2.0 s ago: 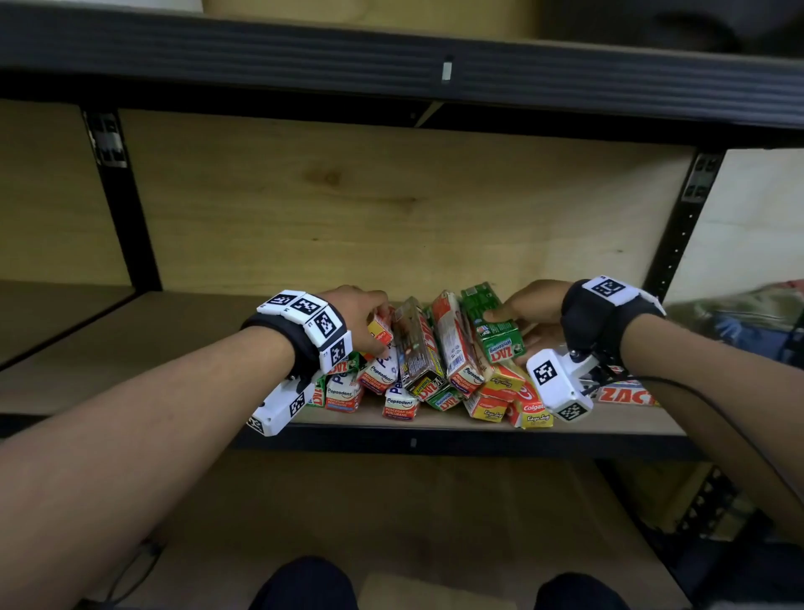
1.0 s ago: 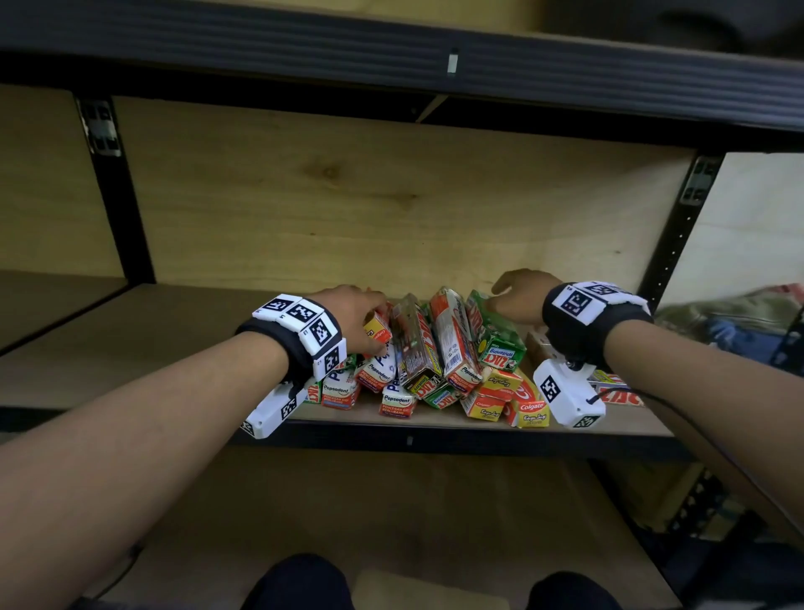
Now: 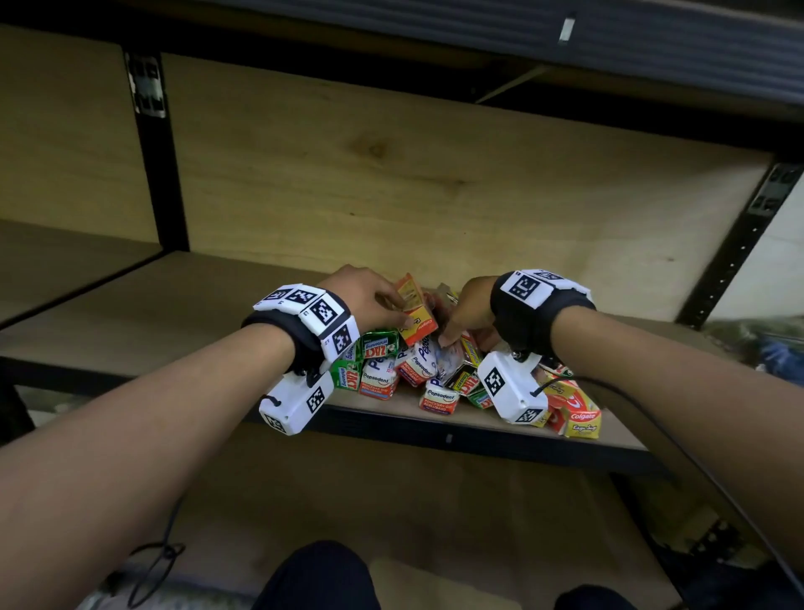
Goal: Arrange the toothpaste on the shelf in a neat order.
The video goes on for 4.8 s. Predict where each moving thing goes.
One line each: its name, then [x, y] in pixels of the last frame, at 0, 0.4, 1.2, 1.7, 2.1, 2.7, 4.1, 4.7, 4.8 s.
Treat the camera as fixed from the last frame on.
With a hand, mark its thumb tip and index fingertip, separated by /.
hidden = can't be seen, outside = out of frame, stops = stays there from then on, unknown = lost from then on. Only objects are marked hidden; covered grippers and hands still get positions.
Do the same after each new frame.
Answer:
silver Zact toothpaste box: [450, 346] [453, 317] [484, 264] [569, 276] [688, 323] [749, 355] [741, 393] [686, 430] [685, 428]
left hand: [414, 319]/[404, 303] [414, 328]/[409, 311] [481, 244]/[454, 251] [542, 287]/[517, 248] [663, 340]/[641, 296] [742, 343]/[683, 336] [684, 428]/[682, 398] [660, 434]/[654, 386] [662, 436]/[655, 375]
right hand: [438, 343]/[456, 327] [443, 333]/[471, 320] [516, 317]/[503, 231] [605, 316]/[597, 256] [744, 362]/[722, 306] [792, 410]/[798, 361] outside/[803, 357] [752, 457]/[738, 414] [748, 456]/[738, 406]

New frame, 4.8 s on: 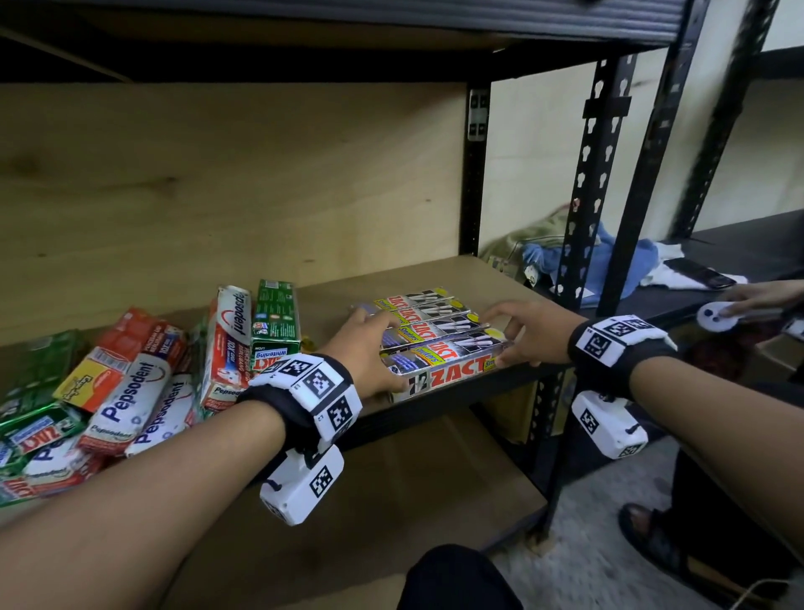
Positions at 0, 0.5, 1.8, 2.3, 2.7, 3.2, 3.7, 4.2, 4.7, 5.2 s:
silver Zact toothpaste box: [445, 361] [442, 363] [439, 353] [436, 354] [434, 357] [408, 375] stops
left hand: [410, 384]/[400, 325] [398, 388]/[394, 351] [417, 381]/[398, 362] [418, 379]/[400, 358] [417, 380]/[400, 352] [407, 353]/[387, 354] [313, 274]/[314, 283] [220, 317]/[214, 323] [235, 343]/[226, 311] [224, 348]/[221, 349]
right hand: [491, 366]/[479, 323] [494, 367]/[479, 323] [399, 308]/[397, 288] unknown

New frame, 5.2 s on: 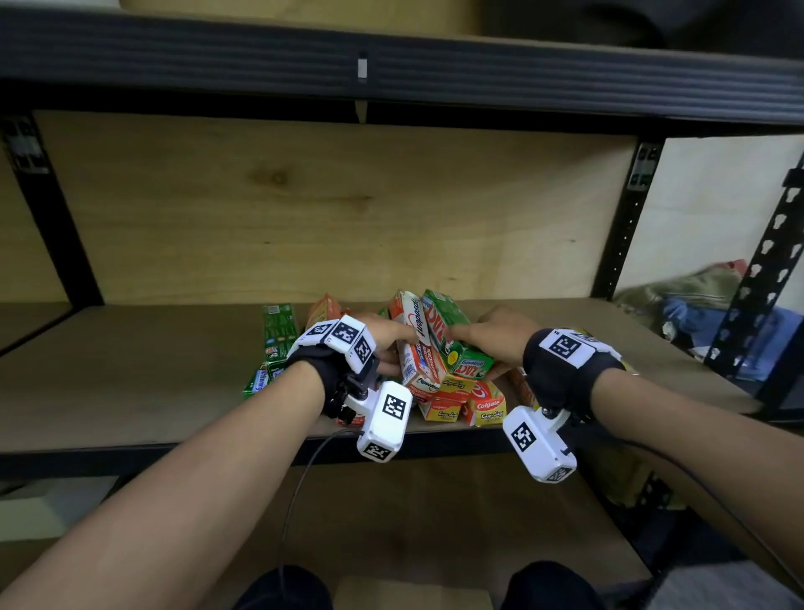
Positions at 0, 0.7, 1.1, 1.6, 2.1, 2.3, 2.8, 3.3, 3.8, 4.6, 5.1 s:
green Zact toothpaste box: [456, 335] [373, 312] [313, 309] [284, 325] [271, 328] [274, 328] [276, 316] stops
red and white Pepsodent box: [416, 343] [324, 304] [227, 317] [208, 364] [216, 382] [205, 385] [230, 364] stops
green Zact toothpaste box: [396, 383] [396, 383] [396, 383] [396, 383] [396, 383] [396, 383] [396, 383] [396, 383] [397, 361] [410, 336] [384, 303]
red and yellow Colgate box: [457, 384] [457, 384] [457, 384] [457, 384] [457, 384] [457, 384] [457, 384] [457, 384] [439, 351] [470, 347] [448, 319]
left hand: [419, 342]/[413, 342] [330, 302]/[326, 297] [242, 314]/[236, 310] [222, 356]/[216, 358] [229, 367]/[228, 374] [230, 337]/[221, 360] [328, 280]/[319, 286] [423, 303]/[410, 307] [416, 354]/[396, 353] [422, 346]/[406, 333] [399, 309]/[381, 307]
right hand: [440, 333]/[459, 347] [365, 313]/[387, 327] [299, 302]/[327, 315] [260, 309]/[302, 313] [244, 322]/[293, 319] [259, 301]/[300, 323] [364, 287]/[380, 309] [450, 320]/[463, 333] [414, 357]/[446, 355] [455, 341]/[466, 349] [428, 309]/[442, 319]

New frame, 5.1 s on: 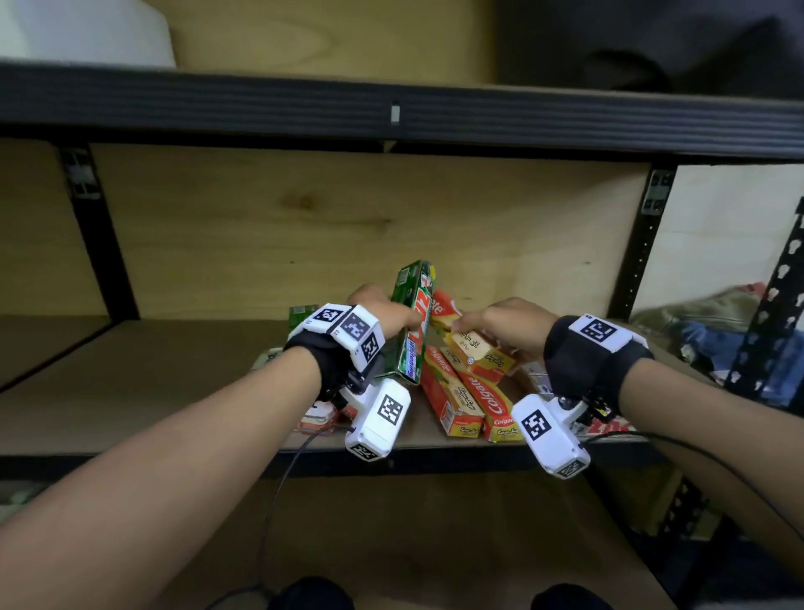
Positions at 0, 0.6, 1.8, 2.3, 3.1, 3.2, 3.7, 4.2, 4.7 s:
green Zact toothpaste box: [410, 321] [227, 313] [198, 401] [188, 400] [245, 376] [253, 372] [307, 349] stops
red and yellow Colgate box: [470, 337] [341, 314] [276, 401] [261, 392] [271, 347] stops
left hand: [423, 327]/[405, 324] [269, 312]/[248, 315] [212, 375]/[208, 388] [207, 366]/[210, 366] [413, 319]/[411, 323] [428, 331]/[427, 335] [434, 378]/[440, 357] [424, 404]/[453, 367] [422, 375]/[440, 361]
right hand: [451, 327]/[463, 337] [321, 311]/[343, 320] [242, 378]/[263, 372] [243, 354]/[261, 365] [459, 348]/[481, 361] [486, 361]/[504, 361] [474, 401]/[509, 399] [482, 406]/[498, 403] [518, 423]/[475, 387]

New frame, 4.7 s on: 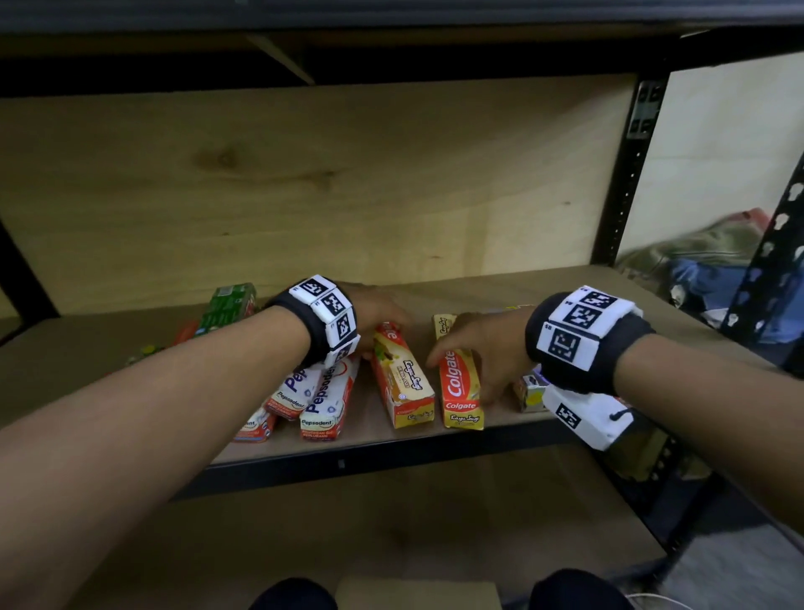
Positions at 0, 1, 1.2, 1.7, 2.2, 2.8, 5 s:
red and yellow Colgate box: [278, 318] [278, 318] [278, 318] [278, 318] [278, 318] [278, 318] [111, 322]
Colgate Kayu Sugi box: [401, 376] [362, 379] [358, 389] [377, 379] [437, 383] [425, 356] hidden
red and yellow Colgate box: [457, 375] [436, 369] [432, 367] [417, 319] [423, 328] [419, 326] [268, 391]
white and red Pepsodent box: [294, 391] [294, 391] [294, 391] [294, 391] [294, 391] [294, 391] [180, 388]
left hand: [373, 355]/[395, 336] [331, 347]/[364, 327] [329, 356]/[361, 335] [344, 359]/[369, 330] [394, 375]/[414, 340] [399, 360]/[398, 329] [130, 326]/[131, 296]
right hand: [484, 404]/[434, 364] [434, 349]/[418, 336] [438, 345]/[419, 327] [429, 318]/[422, 299] [422, 339]/[413, 308] [424, 331]/[405, 309] [274, 357]/[298, 352]

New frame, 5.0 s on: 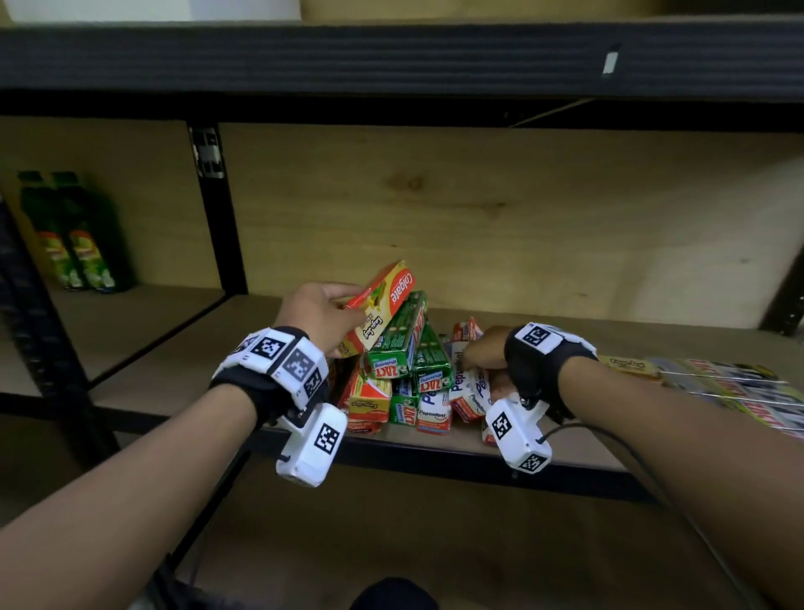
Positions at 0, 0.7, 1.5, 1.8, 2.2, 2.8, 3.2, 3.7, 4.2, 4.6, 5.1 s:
green Zact toothpaste box: [398, 335] [398, 335] [396, 314] [389, 315] [389, 315] [391, 315] [389, 318] [398, 327] stops
red and yellow Colgate box: [377, 307] [348, 321] [352, 328] stops
Colgate Kayu Sugi box: hidden hidden [718, 453] [718, 453] [718, 453] [718, 453] [718, 453] [718, 453] [714, 419] [704, 399] [684, 391]
red and yellow Colgate box: [626, 366] [626, 366] [626, 366] [626, 366] [626, 366] [626, 366] [626, 366] [601, 384] [675, 377] [669, 366] [656, 363]
white and red Pepsodent box: [490, 430] [494, 414] [499, 397] [496, 390] [484, 377] [444, 337] [428, 338] [433, 338] stops
white and red Pepsodent box: [469, 371] [428, 365] [463, 395] stops
left hand: [369, 313]/[367, 288] [340, 320]/[340, 304] [409, 323]/[394, 307] [444, 382]/[442, 352] [441, 377]/[438, 349] [396, 329]/[391, 323] [396, 330]/[389, 325] [495, 333]/[478, 327] [573, 391]/[562, 362] [563, 392]/[560, 360] [576, 402]/[564, 374]
right hand: [461, 361]/[473, 362] [444, 355]/[440, 358] [480, 384]/[492, 381] [480, 411]/[496, 386] [477, 387]/[484, 368] [442, 339]/[452, 323] [424, 323]/[434, 332] [560, 362]/[532, 352] [683, 412]/[654, 391] [691, 410]/[665, 384] [696, 404]/[667, 385]

